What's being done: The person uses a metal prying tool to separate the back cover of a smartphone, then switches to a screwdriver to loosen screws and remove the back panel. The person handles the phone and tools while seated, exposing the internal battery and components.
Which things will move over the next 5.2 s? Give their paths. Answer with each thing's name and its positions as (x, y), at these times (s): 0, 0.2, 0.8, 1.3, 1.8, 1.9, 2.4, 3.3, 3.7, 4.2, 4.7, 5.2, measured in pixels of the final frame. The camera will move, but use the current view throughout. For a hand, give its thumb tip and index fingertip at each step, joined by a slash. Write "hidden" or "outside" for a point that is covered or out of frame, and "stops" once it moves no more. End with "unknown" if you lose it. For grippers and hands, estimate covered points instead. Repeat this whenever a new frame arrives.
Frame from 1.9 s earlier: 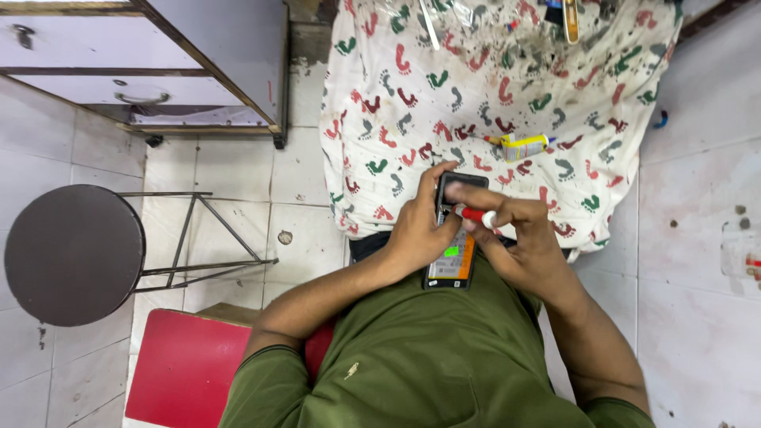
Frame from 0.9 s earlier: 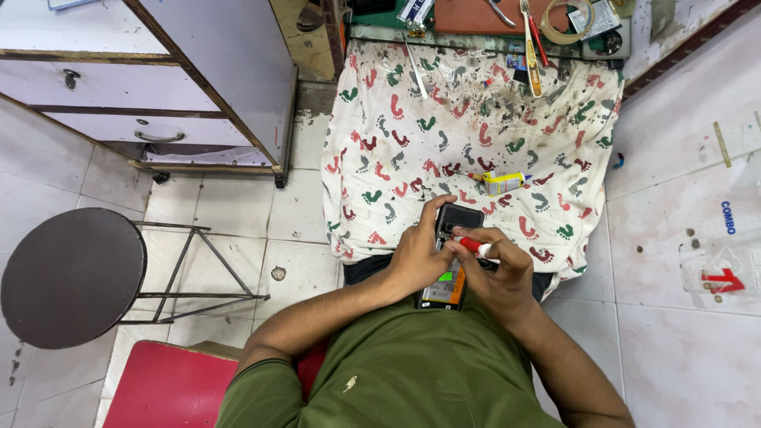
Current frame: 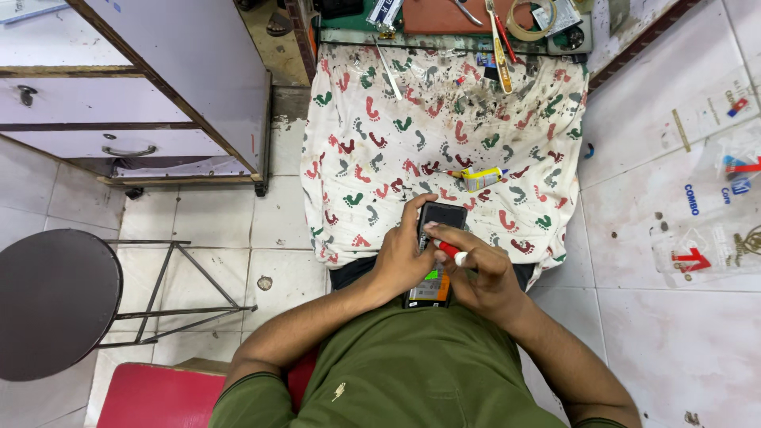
black smartphone with exposed battery: (435, 256) (440, 260) (438, 259) (426, 256) (457, 253) (458, 252) (447, 249) (449, 245) (448, 244) (446, 245) (446, 248) (437, 247)
red and white screwdriver: (447, 248) (455, 254) (448, 244) (433, 251) (515, 232) (529, 234) (495, 259) (483, 262) (483, 261) (483, 254) (481, 246) (474, 249)
left hand: (439, 245)/(431, 194) (441, 250)/(437, 197) (441, 248)/(435, 201) (432, 251)/(429, 200) (438, 235)/(469, 224) (433, 230)/(473, 229) (453, 254)/(443, 203) (464, 257)/(433, 201) (465, 260)/(434, 201) (458, 261)/(436, 201) (451, 264)/(437, 203) (434, 278)/(439, 221)
right hand: (437, 255)/(474, 256) (433, 254)/(476, 257) (436, 253)/(467, 249) (422, 260)/(460, 263) (499, 233)/(548, 239) (520, 234)/(570, 240) (486, 266)/(482, 250) (475, 266)/(470, 256) (474, 266)/(470, 257) (467, 268)/(465, 242) (457, 273)/(460, 243) (444, 281)/(447, 245)

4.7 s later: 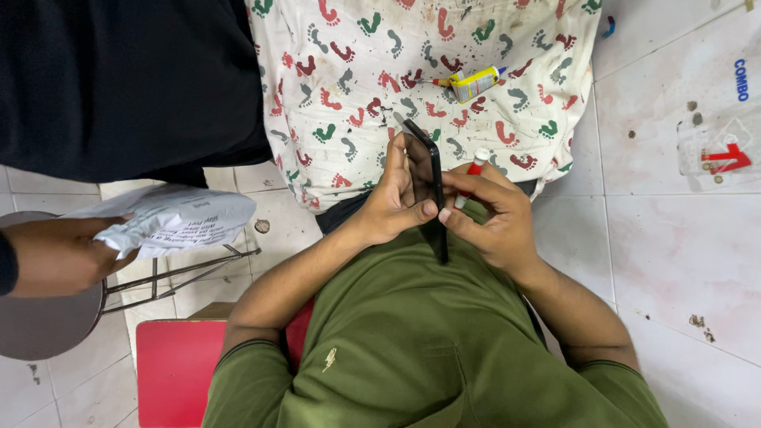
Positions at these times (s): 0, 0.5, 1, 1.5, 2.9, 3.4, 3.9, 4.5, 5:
black smartphone with exposed battery: (428, 187) (415, 190) (409, 185) (436, 174) (430, 178) (426, 183) (427, 199) stops
red and white screwdriver: (470, 181) (460, 189) (453, 186) (470, 163) (465, 172) (503, 164) (512, 175) (493, 209) (508, 209)
left hand: (434, 207)/(415, 129) (414, 227)/(416, 155) (414, 219)/(411, 151) (455, 182)/(412, 123) (433, 170)/(423, 122) (397, 141)/(434, 131) (441, 194)/(436, 176) (431, 186)/(430, 181) (431, 188)/(428, 188)
right hand: (443, 215)/(444, 179) (427, 229)/(425, 189) (428, 221)/(424, 184) (460, 189)/(453, 160) (444, 194)/(440, 160) (499, 171)/(532, 122) (509, 178)/(572, 158) (480, 210)/(540, 217) (494, 211)/(559, 218)

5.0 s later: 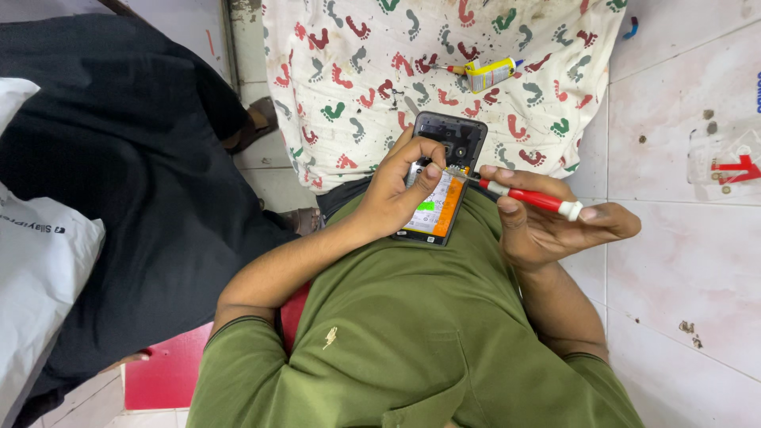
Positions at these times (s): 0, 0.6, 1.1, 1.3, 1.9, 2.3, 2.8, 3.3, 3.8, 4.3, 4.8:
black smartphone with exposed battery: (441, 180) (438, 179) (439, 184) (438, 185) (430, 188) (431, 186) (430, 186) (432, 184) (454, 183) (461, 198) (465, 192)
red and white screwdriver: (521, 195) (516, 176) (503, 179) (494, 179) (484, 172) (478, 168) (477, 174) (478, 186) (566, 157) (607, 163) (617, 167)
left hand: (441, 169)/(437, 169) (421, 153)/(443, 122) (429, 159)/(439, 111) (432, 161)/(439, 114) (426, 162)/(433, 113) (426, 163)/(431, 112) (426, 163)/(431, 113) (421, 157)/(427, 110) (418, 167)/(470, 163) (460, 208)/(471, 135) (473, 238)/(446, 131)
right hand: (506, 196)/(572, 208) (496, 178)/(572, 187) (478, 185)/(543, 192) (461, 178)/(536, 183) (464, 169)/(524, 175) (463, 174)/(517, 178) (459, 176)/(515, 186) (462, 180)/(519, 186) (569, 156)/(637, 150) (613, 160)/(698, 149) (627, 168)/(711, 154)

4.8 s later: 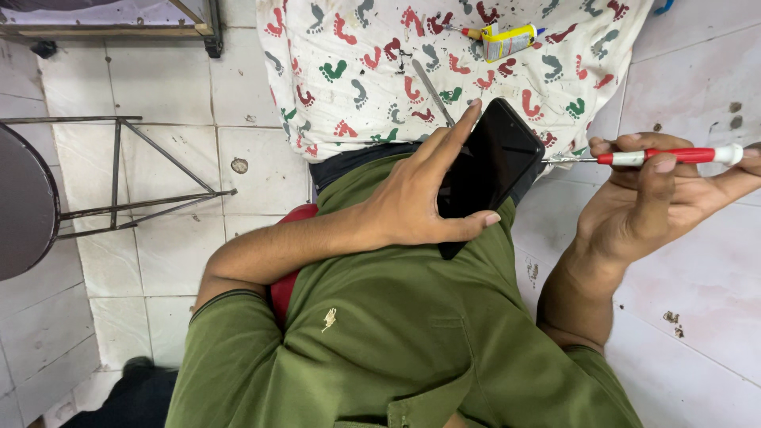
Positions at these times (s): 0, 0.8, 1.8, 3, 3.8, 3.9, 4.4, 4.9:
black smartphone with exposed battery: (485, 174) (472, 172) (445, 111) (403, 94) (409, 121) stops
red and white screwdriver: (648, 157) hidden hidden hidden (463, 127) stops
left hand: (488, 224)/(472, 102) (473, 213)/(461, 107) (456, 143)/(402, 50) outside (402, 112)/(417, 103) (405, 111)/(417, 102) (413, 116)/(419, 106) (415, 121)/(416, 116)
right hand: (661, 159)/(750, 151) (479, 148)/(490, 117) (431, 168)/(447, 107) (399, 165)/(398, 101) (439, 163)/(457, 144) (441, 163)/(458, 147) (448, 161)/(463, 147) (448, 164)/(463, 150)

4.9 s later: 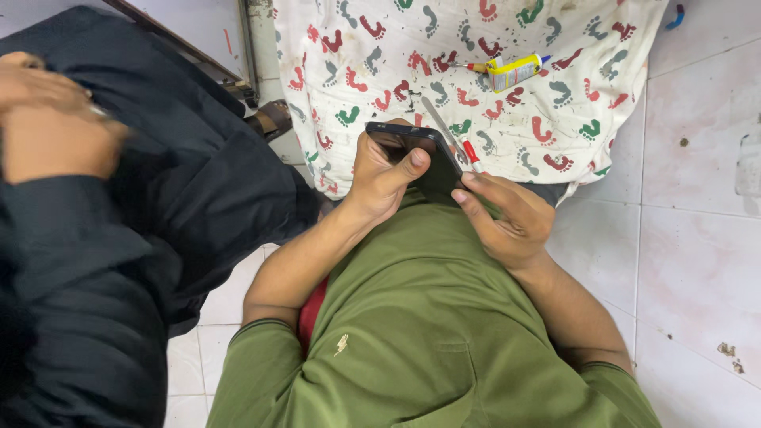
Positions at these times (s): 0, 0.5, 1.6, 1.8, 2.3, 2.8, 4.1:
left hand: (423, 158)/(425, 151) (433, 167)/(437, 154) (425, 163)/(427, 153) (423, 161)/(426, 151) (418, 154)/(422, 139) (413, 174)/(420, 161) (428, 170)/(433, 154)

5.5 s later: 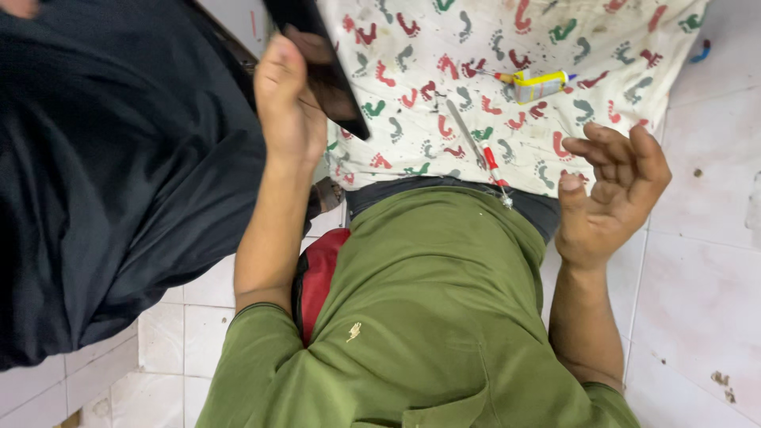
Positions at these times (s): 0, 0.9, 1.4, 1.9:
left hand: (293, 50)/(311, 60) (20, 63)/(42, 42) (407, 96)/(409, 101) (417, 107)/(413, 107)
right hand: (562, 174)/(632, 141) (516, 140)/(524, 117) (528, 132)/(529, 123) (520, 133)/(523, 123)

